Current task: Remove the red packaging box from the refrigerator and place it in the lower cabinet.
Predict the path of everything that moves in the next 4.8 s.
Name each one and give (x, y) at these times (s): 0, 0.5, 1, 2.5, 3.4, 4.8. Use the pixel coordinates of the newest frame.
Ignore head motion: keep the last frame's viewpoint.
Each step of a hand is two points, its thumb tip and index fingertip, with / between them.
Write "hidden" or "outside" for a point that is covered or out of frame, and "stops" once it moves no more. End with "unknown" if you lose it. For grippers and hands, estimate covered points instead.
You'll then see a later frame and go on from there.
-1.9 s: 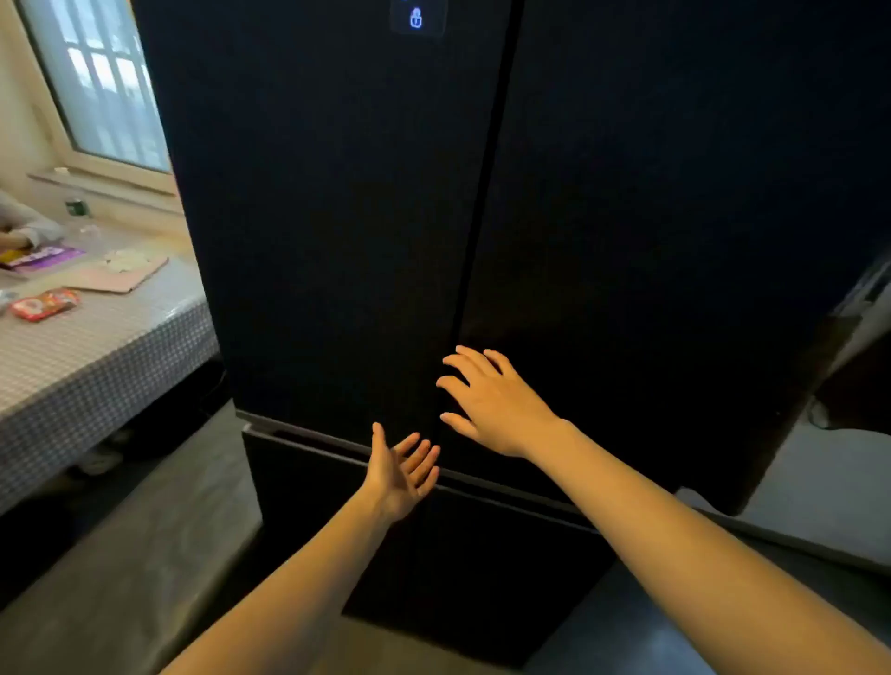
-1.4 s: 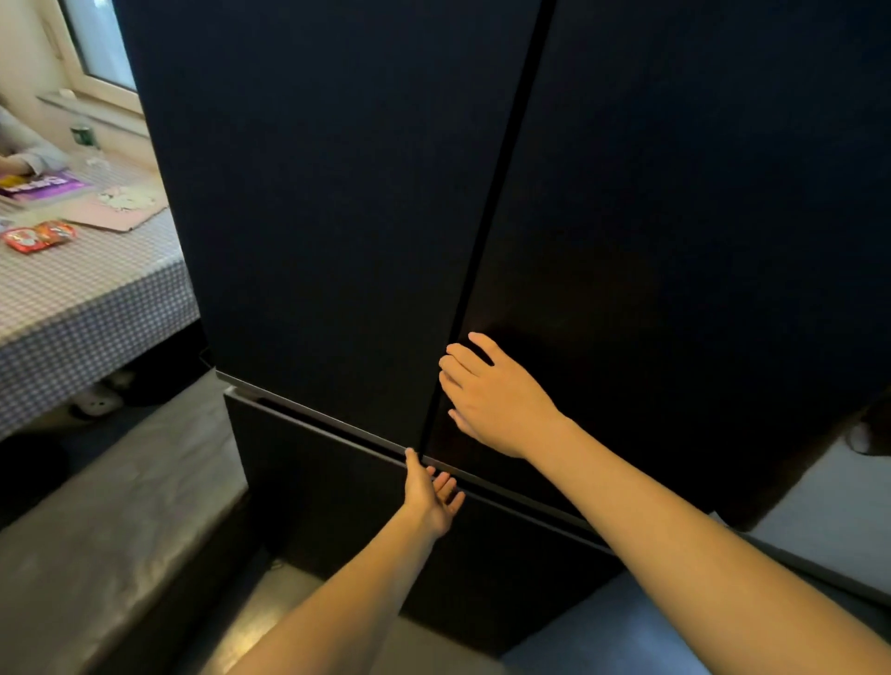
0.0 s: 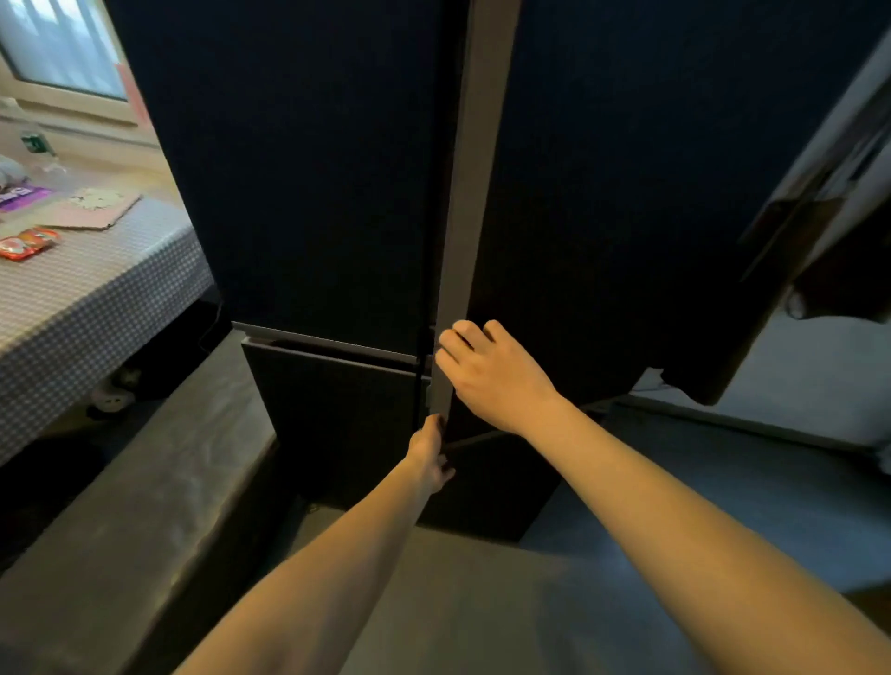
red and white creamer carton: hidden (531, 209) (531, 209) (801, 299) (826, 303) (711, 270)
black refrigerator door: (633, 195) (694, 205) outside outside stops
left hand: (440, 415)/(440, 424) (502, 398)/(507, 378) (818, 450)/(826, 397) outside/(869, 237) outside/(852, 257) (849, 271)/(749, 209)
right hand: (467, 378)/(451, 346) (542, 478)/(546, 447) (802, 484)/outside outside outside outside

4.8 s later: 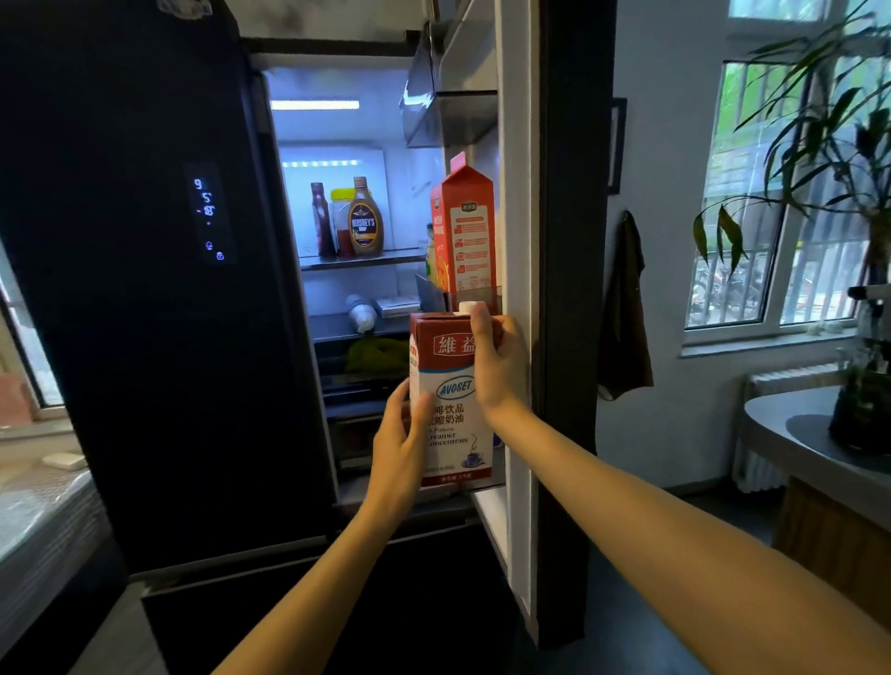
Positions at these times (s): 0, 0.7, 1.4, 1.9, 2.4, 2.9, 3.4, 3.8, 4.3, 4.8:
red and white creamer carton: (451, 398) (417, 405) (350, 422) (265, 409) (226, 406) (227, 411) (281, 389) (422, 382) (586, 399) (635, 382)
black refrigerator door: (536, 292) (488, 299) (440, 304) (411, 298) (411, 292) (404, 306) (408, 321) (408, 321) (408, 321) hidden
left hand: (431, 393)/(422, 375) (386, 402)/(396, 404) (325, 418)/(334, 422) (227, 403)/(244, 409) (187, 407)/(210, 407) (188, 411)/(206, 413) (250, 387)/(264, 392) (402, 377)/(412, 384) (571, 391)/(575, 401) (620, 380)/(625, 392)
right hand: (475, 310)/(472, 329) (451, 352)/(465, 307) (398, 380)/(422, 326) (308, 378)/(331, 323) (293, 358)/(307, 317) (294, 355)/(308, 319) (300, 370)/(302, 379) (442, 365)/(439, 372) (607, 385)/(598, 395) (656, 368)/(649, 381)

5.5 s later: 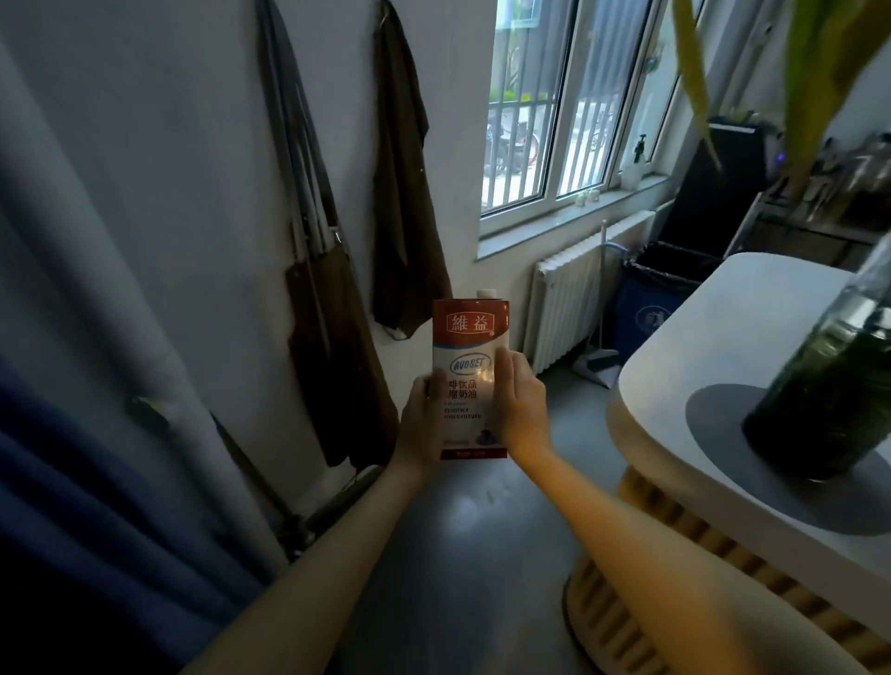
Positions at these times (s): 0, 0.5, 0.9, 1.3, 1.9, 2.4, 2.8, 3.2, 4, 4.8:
red and white creamer carton: (469, 377) (459, 303) (473, 267) (506, 231) (567, 222) (623, 216) (653, 211) (686, 202) (741, 198) (824, 202)
left hand: (448, 365)/(452, 377) (440, 296)/(449, 306) (454, 263)/(460, 272) (494, 217)/(500, 237) (560, 199)/(567, 222) (616, 198)/(619, 215) (648, 194)/(651, 211) (681, 187)/(686, 202) (738, 187)/(740, 200) (823, 189)/(823, 203)
right hand: (499, 348)/(488, 361) (481, 280)/(472, 296) (492, 247)/(483, 262) (525, 215)/(517, 231) (587, 211)/(580, 223) (644, 205)/(636, 219) (672, 201)/(665, 214) (704, 191)/(698, 205) (758, 185)/(753, 198) (845, 194)/(837, 205)

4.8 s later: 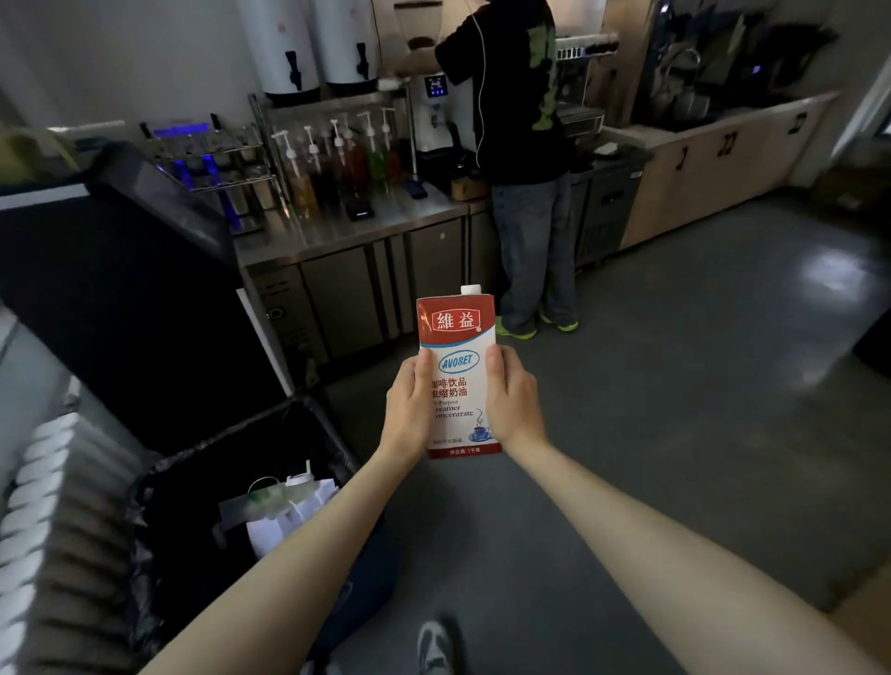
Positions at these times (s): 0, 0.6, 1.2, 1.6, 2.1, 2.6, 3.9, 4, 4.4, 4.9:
red and white creamer carton: (458, 374) (451, 263) (450, 224) (457, 201) (443, 194) (410, 177) (401, 176) (400, 181) stops
left hand: (427, 348)/(445, 366) (425, 241)/(439, 256) (431, 202)/(442, 220) (443, 181)/(447, 196) (429, 175)/(435, 187) (397, 160)/(404, 171) (402, 173)/(398, 171) (402, 178)/(397, 175) (400, 186)/(394, 185) (402, 186)/(392, 184)
right hand: (488, 345)/(478, 361) (470, 229)/(466, 251) (465, 193)/(463, 216) (471, 173)/(466, 193) (454, 173)/(451, 187) (418, 157)/(418, 170) (403, 175)/(402, 169) (405, 183)/(401, 172) stops

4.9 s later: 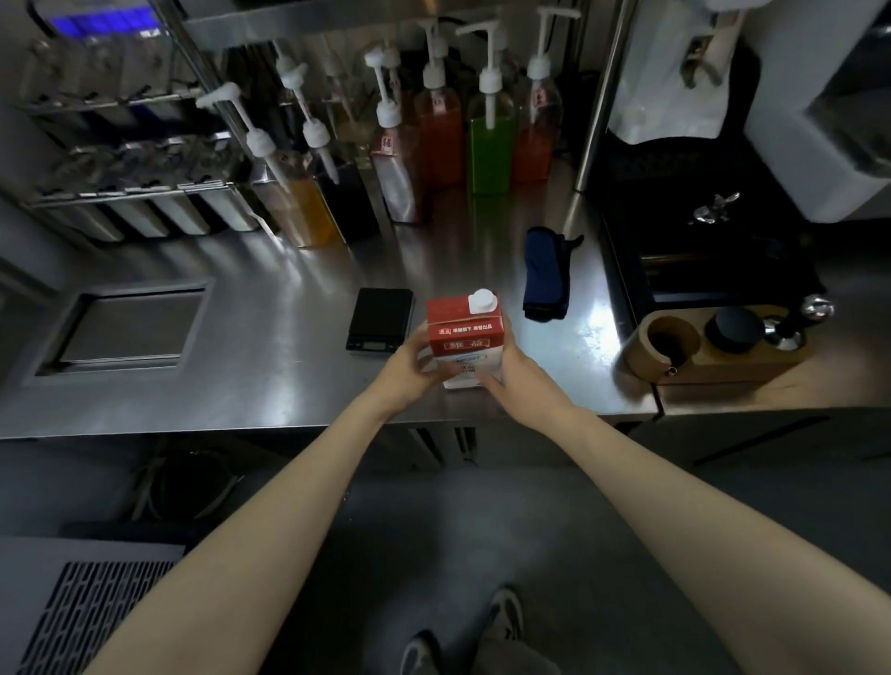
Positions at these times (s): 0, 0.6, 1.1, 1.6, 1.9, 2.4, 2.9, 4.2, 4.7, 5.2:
stainless steel cabinet door: (526, 445) (526, 445) (526, 445) (509, 447) (509, 450) (506, 466) (536, 518) (643, 533) (646, 564) (622, 553)
left hand: (462, 368)/(448, 327) (412, 442)/(406, 419) (413, 453)/(414, 445) (434, 448)/(437, 426) (432, 450)/(437, 429) (434, 469)/(442, 466) (489, 541)/(478, 566) (746, 622)/(704, 633) (681, 607)/(640, 617) (466, 440)/(467, 440)
right hand: (474, 370)/(493, 310) (452, 444)/(475, 412) (443, 464)/(454, 448) (446, 448)/(453, 435) (441, 448)/(451, 432) (444, 481)/(456, 466) (466, 568)/(499, 548) (700, 631)/(736, 611) (707, 600)/(770, 575) (562, 462)/(593, 424)

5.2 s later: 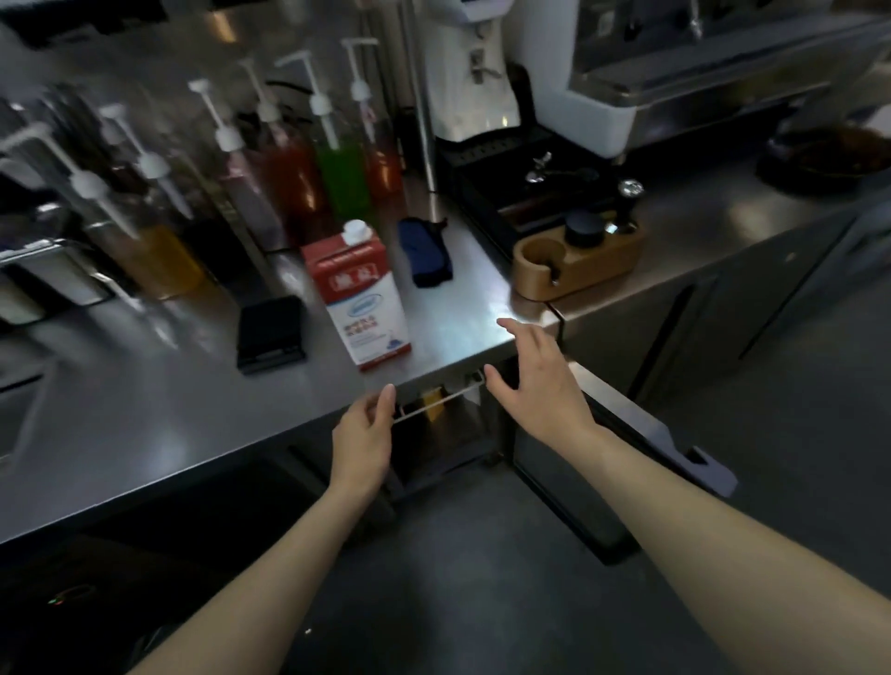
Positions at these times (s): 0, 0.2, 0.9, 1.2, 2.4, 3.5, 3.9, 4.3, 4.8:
red and white creamer carton: (358, 301) (358, 301) (362, 301) (374, 330) (457, 458) (465, 433) (463, 422) stops
left hand: (389, 386)/(394, 400) (352, 358)/(337, 349) (356, 338)/(334, 301) (375, 372)/(346, 334) (455, 485)/(444, 416) (466, 450)/(448, 413) (463, 437)/(448, 404) (469, 428)/(450, 395) (468, 427)/(449, 393)
right hand: (488, 366)/(502, 320) (425, 334)/(439, 288) (375, 333)/(391, 289) (370, 354)/(403, 312) (452, 485)/(469, 434) (471, 450)/(468, 424) (470, 431)/(468, 420) (471, 423)/(469, 408) (470, 433)/(471, 412)

